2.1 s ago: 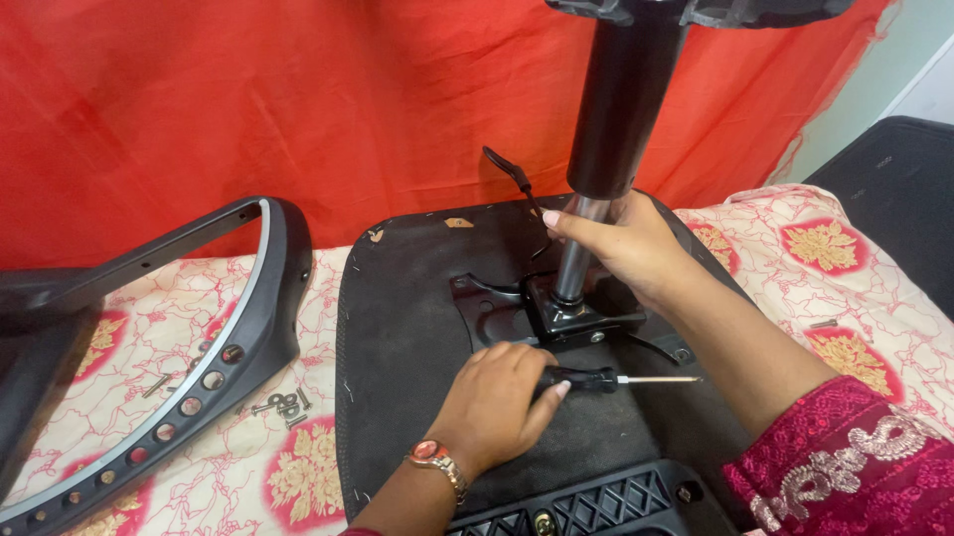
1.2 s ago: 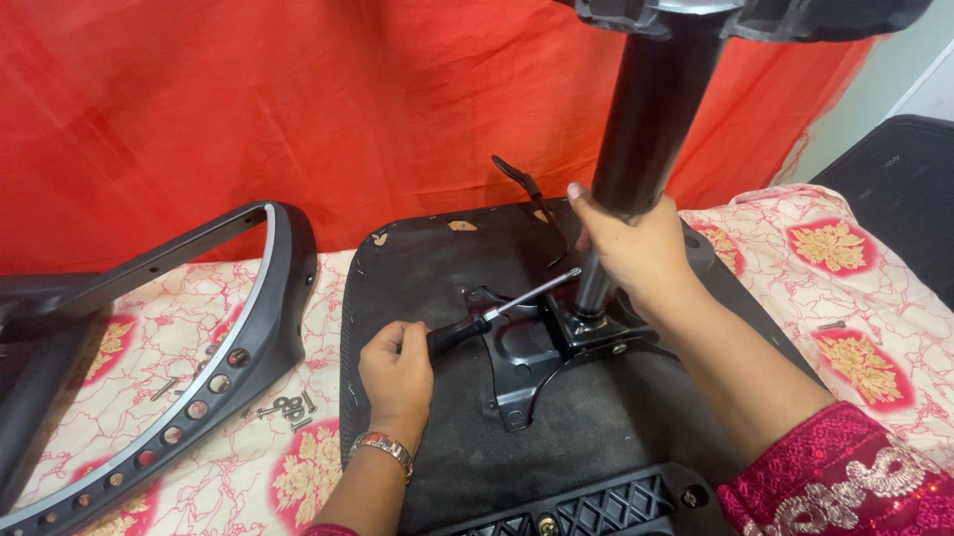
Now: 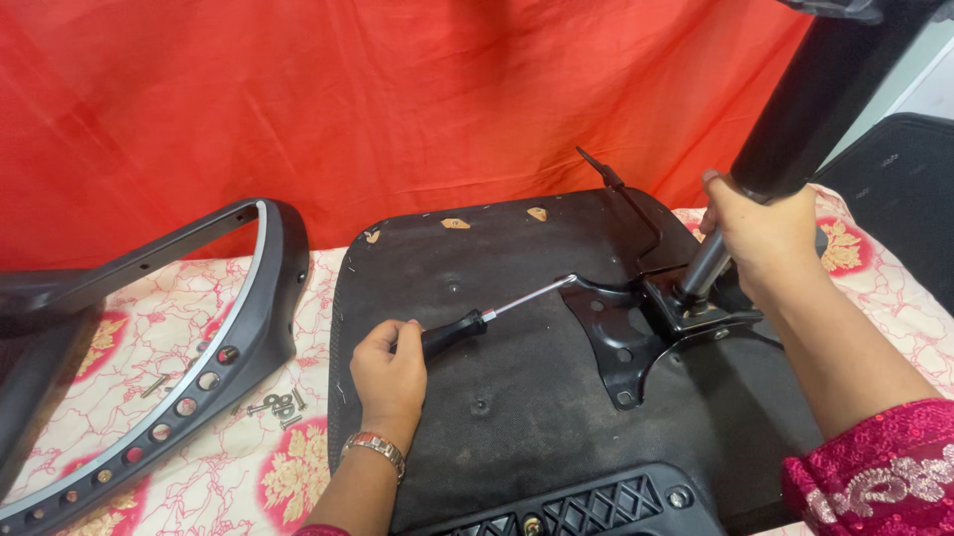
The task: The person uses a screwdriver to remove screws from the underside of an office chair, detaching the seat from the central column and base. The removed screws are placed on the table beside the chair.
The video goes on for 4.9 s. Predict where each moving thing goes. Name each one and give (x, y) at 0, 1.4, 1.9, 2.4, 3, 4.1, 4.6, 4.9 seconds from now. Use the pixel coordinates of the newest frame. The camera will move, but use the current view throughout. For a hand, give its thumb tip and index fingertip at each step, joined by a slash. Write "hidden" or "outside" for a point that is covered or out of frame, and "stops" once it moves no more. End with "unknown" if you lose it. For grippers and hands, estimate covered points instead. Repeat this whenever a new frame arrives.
black-handled screwdriver: (474, 322) (481, 303) (549, 342) (585, 331) (693, 381) (670, 404) (676, 432) (676, 441)
chair column with mounting plate and base: (753, 194) (744, 224) stops
left hand: (411, 322)/(422, 337) (424, 314)/(455, 351) (480, 467)/(458, 431) outside/(492, 500) outside/(497, 508) outside/(512, 507) outside/(521, 500) outside/(519, 496)
right hand: (707, 177)/(715, 194) (511, 315)/(512, 301) (542, 315)/(537, 315) (612, 353)/(598, 323) (731, 343)/(693, 345) (635, 410)/(666, 371) (631, 442)/(668, 393) (629, 457)/(669, 407)

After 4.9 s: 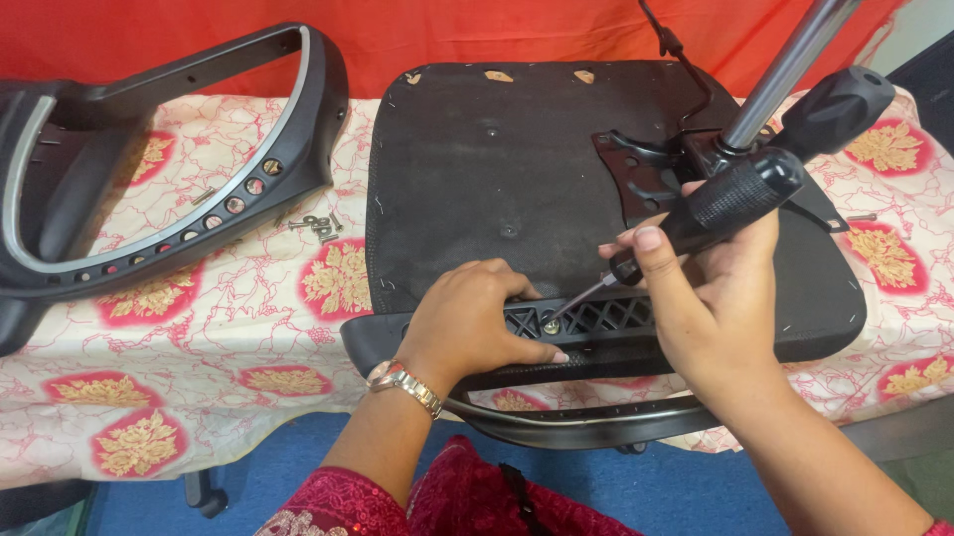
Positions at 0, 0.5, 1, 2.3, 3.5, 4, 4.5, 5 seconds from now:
black-handled screwdriver: (692, 223) (688, 231) (690, 227) (665, 226) (609, 212) (608, 210) (586, 212) (591, 212)
right hand: (644, 237)/(691, 195) (628, 255)/(685, 208) (630, 247)/(692, 202) (603, 252)/(659, 206) (575, 251)/(580, 200) (578, 253)/(603, 176) (557, 255)/(564, 195) (565, 264)/(559, 210)

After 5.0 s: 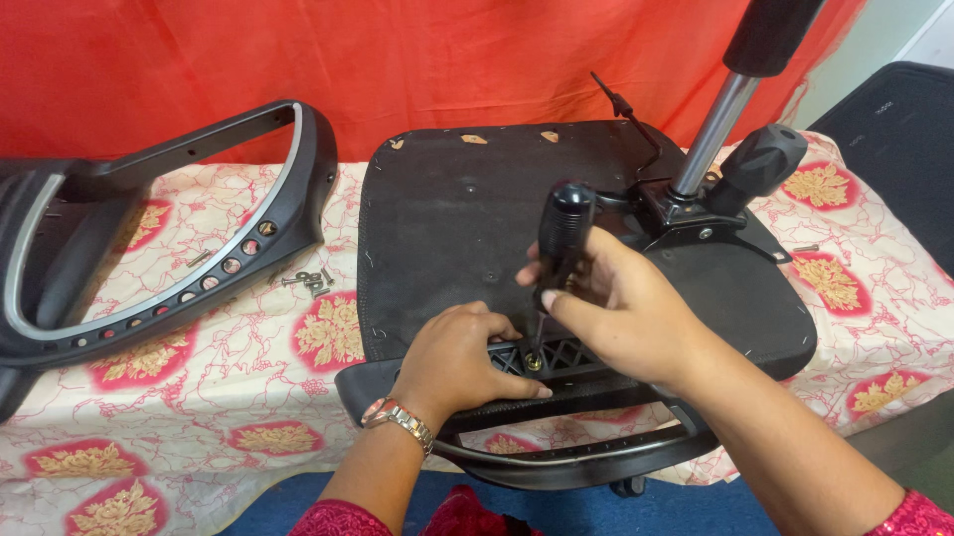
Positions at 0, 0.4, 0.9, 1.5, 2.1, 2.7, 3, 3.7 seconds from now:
black-handled screwdriver: (558, 253) (555, 249) (534, 249) (552, 247) (554, 249) (540, 239) (549, 237) (558, 235)
left hand: (541, 402)/(507, 345) (547, 357)/(539, 304) (536, 300)/(522, 274) (555, 302)/(552, 271) (549, 308)/(540, 282) (554, 289)/(543, 271) (559, 289)/(537, 287) (567, 284)/(554, 269)
right hand: (537, 299)/(530, 252) (539, 288)/(550, 215) (529, 283)/(546, 220) (529, 262)/(554, 198) (523, 279)/(533, 225) (523, 260)/(527, 193) (531, 249)/(543, 189) (540, 237)/(552, 189)

